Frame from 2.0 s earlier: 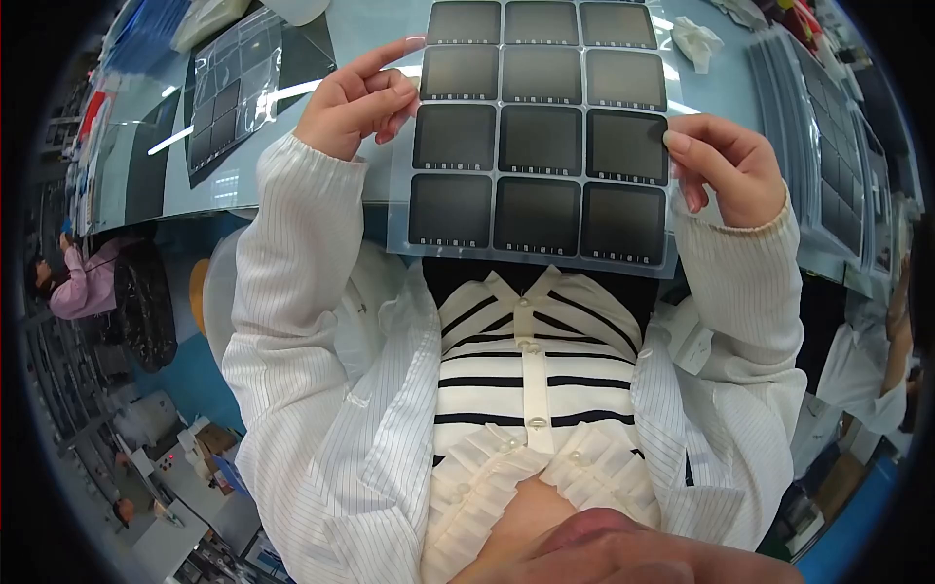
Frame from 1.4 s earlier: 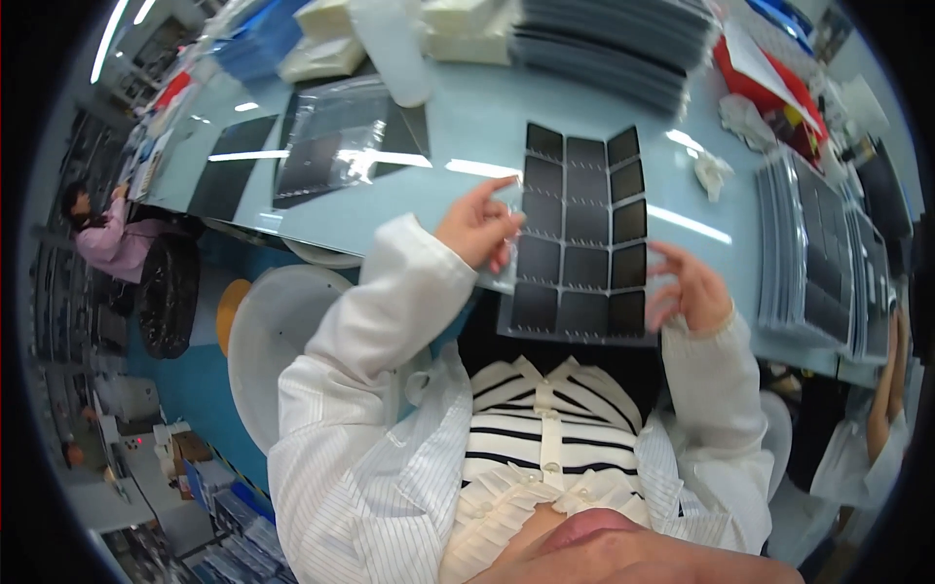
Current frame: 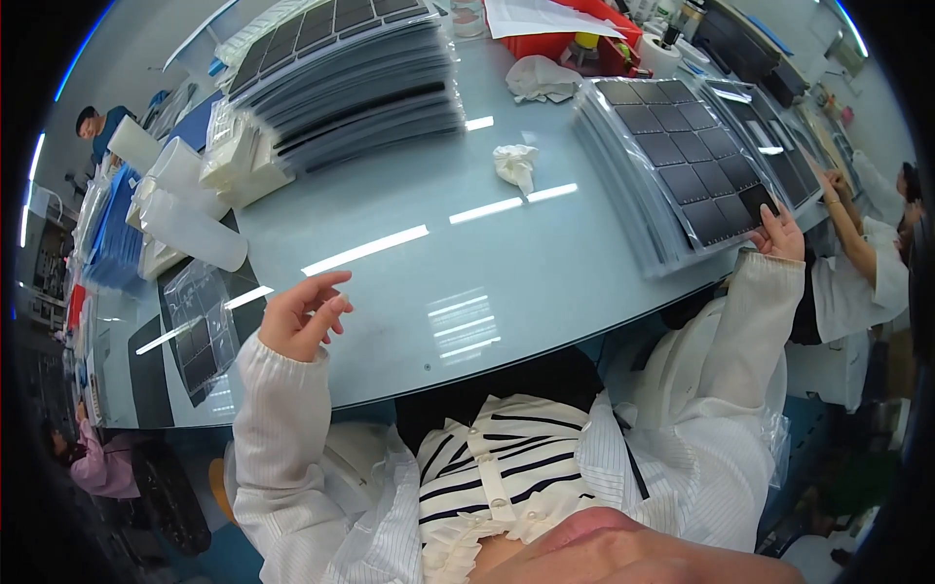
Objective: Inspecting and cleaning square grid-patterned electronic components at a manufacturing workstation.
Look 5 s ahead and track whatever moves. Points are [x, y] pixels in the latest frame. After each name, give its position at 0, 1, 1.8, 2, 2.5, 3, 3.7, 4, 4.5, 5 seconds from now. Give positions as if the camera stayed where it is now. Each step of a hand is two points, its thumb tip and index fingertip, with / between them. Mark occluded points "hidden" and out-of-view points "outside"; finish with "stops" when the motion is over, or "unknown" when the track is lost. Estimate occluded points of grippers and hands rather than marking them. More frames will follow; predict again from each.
clear sheet of black square panels: [321, 29] [308, 39] [439, 343] [442, 349] [456, 351] [463, 373] [451, 368] [454, 364] [423, 381] [383, 392]
left hand: [338, 301]/[346, 278] [270, 90]/[282, 77] [319, 329]/[308, 303] [329, 349]/[342, 334] [329, 358]/[338, 361] [320, 349]/[344, 367] [304, 349]/[328, 377] [319, 351]/[321, 390] [275, 355]/[308, 369] [243, 364]/[276, 356]
right hand: [765, 205]/[765, 192] [652, 243]/[639, 227] [524, 281]/[497, 265] [527, 281]/[504, 260] [552, 284]/[563, 290] [548, 296]/[550, 295] [538, 290]/[543, 289] [546, 290]/[547, 288] [518, 320]/[544, 318] [485, 347]/[510, 338]

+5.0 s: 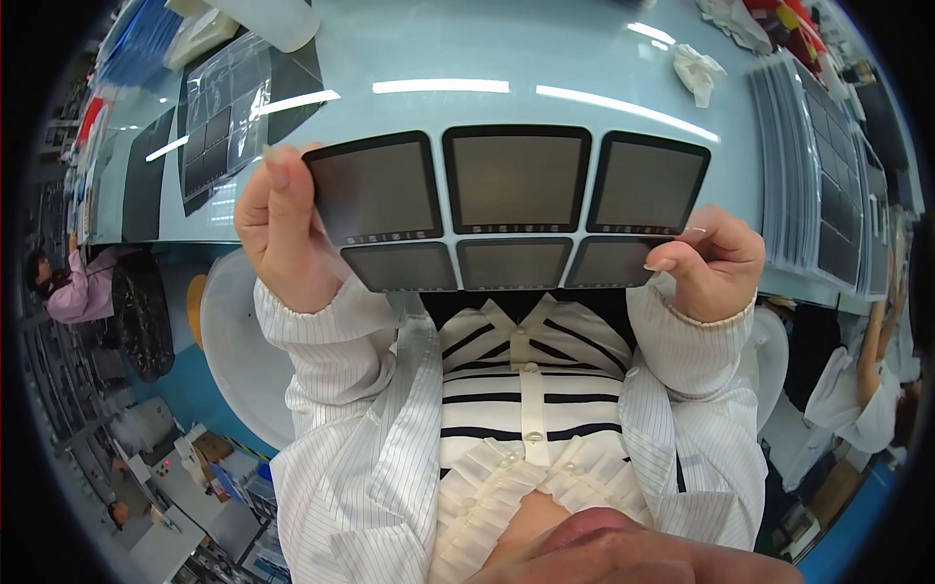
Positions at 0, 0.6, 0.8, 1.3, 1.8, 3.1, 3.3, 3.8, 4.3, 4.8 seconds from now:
clear sheet of black square panels: [511, 261] [487, 263] [488, 256] [550, 199] [548, 163] [638, 138] [643, 155] [622, 147] [601, 125] [603, 79]
left hand: [272, 155]/[333, 153] [241, 165]/[296, 148] [236, 157]/[295, 142] [239, 158]/[370, 157] [374, 171]/[392, 155] [442, 226]/[430, 114] [452, 241]/[450, 130] [427, 225]/[426, 129] [391, 208]/[376, 119] [364, 197]/[369, 120]
right hand: [646, 251]/[668, 253] [622, 267]/[645, 257] [628, 260]/[642, 248] [702, 137]/[698, 111] [750, 116]/[736, 83] [779, 145]/[769, 115] [804, 134]/[796, 104] [810, 110]/[794, 76] [801, 58]/[780, 40] [805, 6]/[793, 1]

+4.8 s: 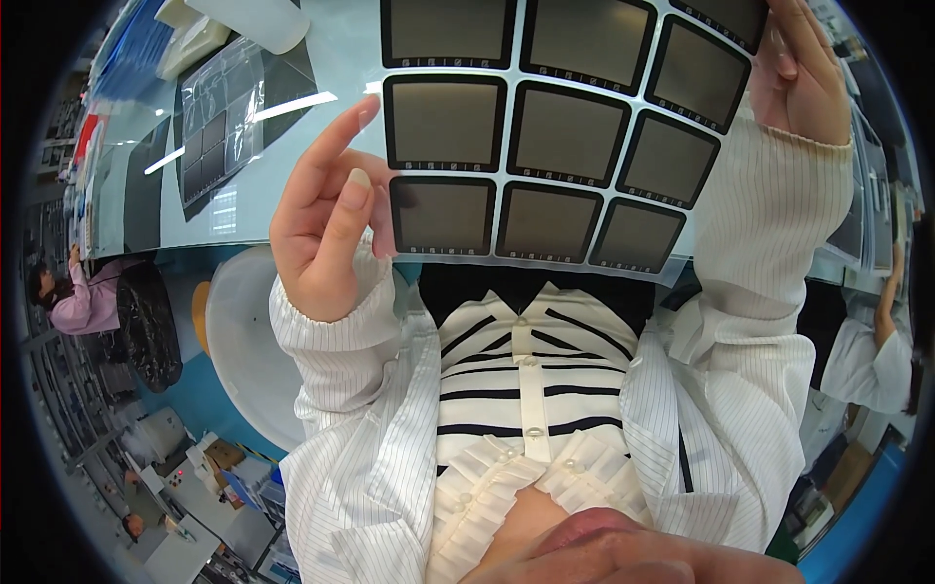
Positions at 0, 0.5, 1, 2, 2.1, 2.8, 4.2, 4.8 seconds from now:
clear sheet of black square panels: [584, 51] [627, 35] [635, 52] [513, 112] [510, 114] [506, 117] [526, 127] [527, 93]
bunch of loose black square panels: hidden hidden hidden hidden hidden hidden [506, 161] [519, 137]
left hand: [357, 184]/[359, 110] [417, 196]/[398, 101] [429, 214]/[414, 117] [405, 209]/[414, 156] [410, 212]/[422, 162] [564, 227]/[520, 230] [487, 150]/[473, 190] [593, 118]/[526, 155]

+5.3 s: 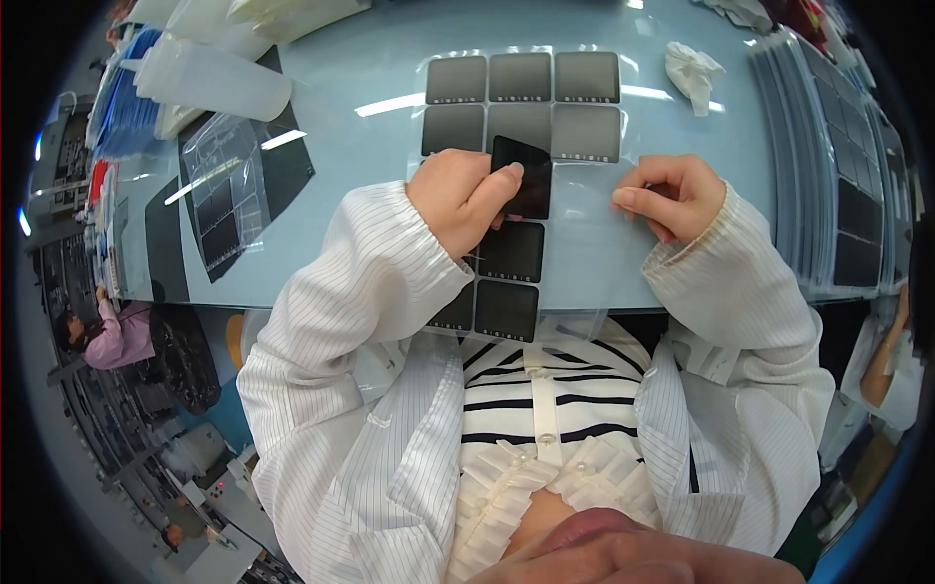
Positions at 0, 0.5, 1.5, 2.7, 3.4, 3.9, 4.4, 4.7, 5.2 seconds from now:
clear sheet of black square panels: [519, 219] [537, 212] [522, 192] [517, 186] [517, 186] [516, 192] [555, 234] [583, 277] [572, 316]
bunch of loose black square panels: [523, 177] [518, 148] [507, 93] [201, 251] hidden hidden hidden hidden hidden
left hand: [515, 168]/[488, 212] [568, 127]/[530, 151] [498, 79]/[488, 130] [173, 266]/[202, 257] [253, 260]/[277, 249] [421, 347]/[447, 305] [439, 220]/[419, 168] [459, 286]/[434, 202] [456, 343]/[417, 251]
right hand: [621, 197]/[623, 208] [628, 170]/[621, 144] [614, 147]/[608, 105] [604, 72]/[599, 73] [616, 69]/[610, 68] [616, 66]/[592, 50] [742, 131]/[708, 95] [771, 180]/[748, 125] [754, 216]/[735, 159]

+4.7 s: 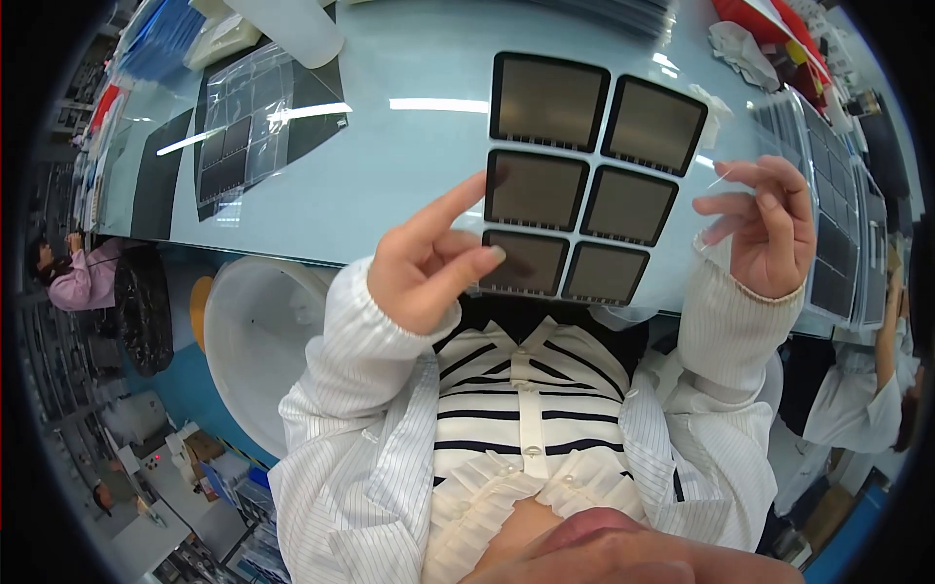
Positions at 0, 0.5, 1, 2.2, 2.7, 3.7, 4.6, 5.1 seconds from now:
clear sheet of black square panels: [606, 263] [595, 296] [575, 278] [585, 189] [591, 159] [526, 150] [516, 146] [516, 146]
crumpled white wiping cloth: [713, 114] [713, 114] [713, 114] [713, 114] [713, 114] [713, 114] [685, 85] [543, 38]
left hand: [483, 256]/[476, 169] [468, 316]/[449, 213] [435, 283]/[407, 182] [412, 222]/[401, 123] [442, 244]/[420, 142] [439, 217]/[416, 156] [398, 252]/[426, 190] [403, 255]/[430, 209]
right hand: [772, 199]/[759, 151] [757, 226]/[746, 176] [768, 193]/[746, 136] [784, 111]/[757, 62] [810, 85]/[798, 40] [640, 67]/[628, 59] [696, 89]/[705, 72] [577, 57]/[569, 35]

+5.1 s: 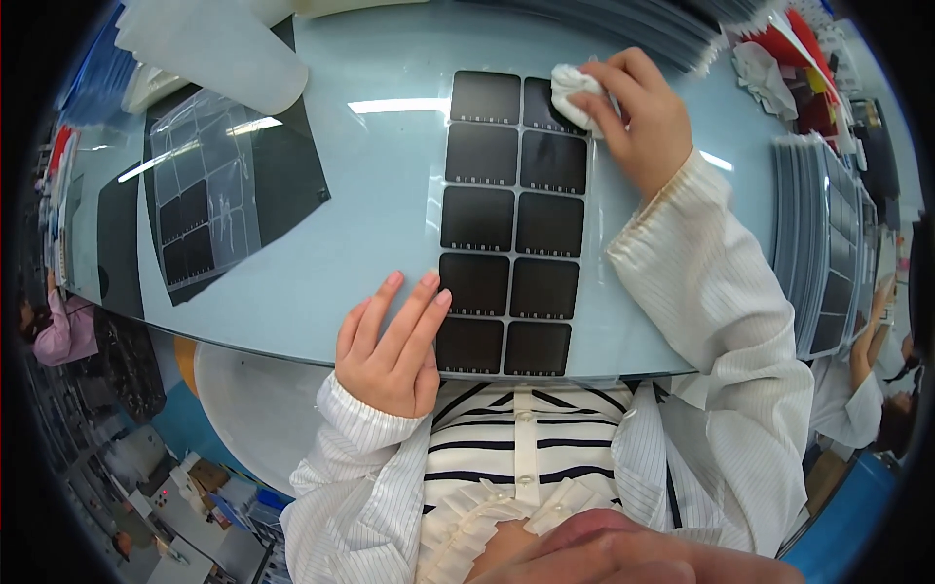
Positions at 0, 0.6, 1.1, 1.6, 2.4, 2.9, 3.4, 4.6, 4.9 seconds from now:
crumpled white wiping cloth: [574, 93] [468, 117] [422, 135] [500, 74] [525, 264] [498, 425] [541, 356] [761, 199] [761, 199]
left hand: [414, 349]/[439, 298] [410, 357]/[433, 307] [414, 353]/[437, 304] [418, 350]/[441, 288] [413, 322]/[386, 267] [406, 314]/[385, 264] [408, 313]/[410, 266] [405, 338]/[403, 293] [251, 244]/[232, 218]
right hand: [597, 99]/[590, 71] [512, 151]/[504, 122] [477, 168]/[454, 135] [528, 84]/[527, 50] [533, 177]/[532, 148] [509, 330]/[498, 311] [547, 282]/[543, 258] [693, 271]/[673, 222] [610, 265]/[621, 223]

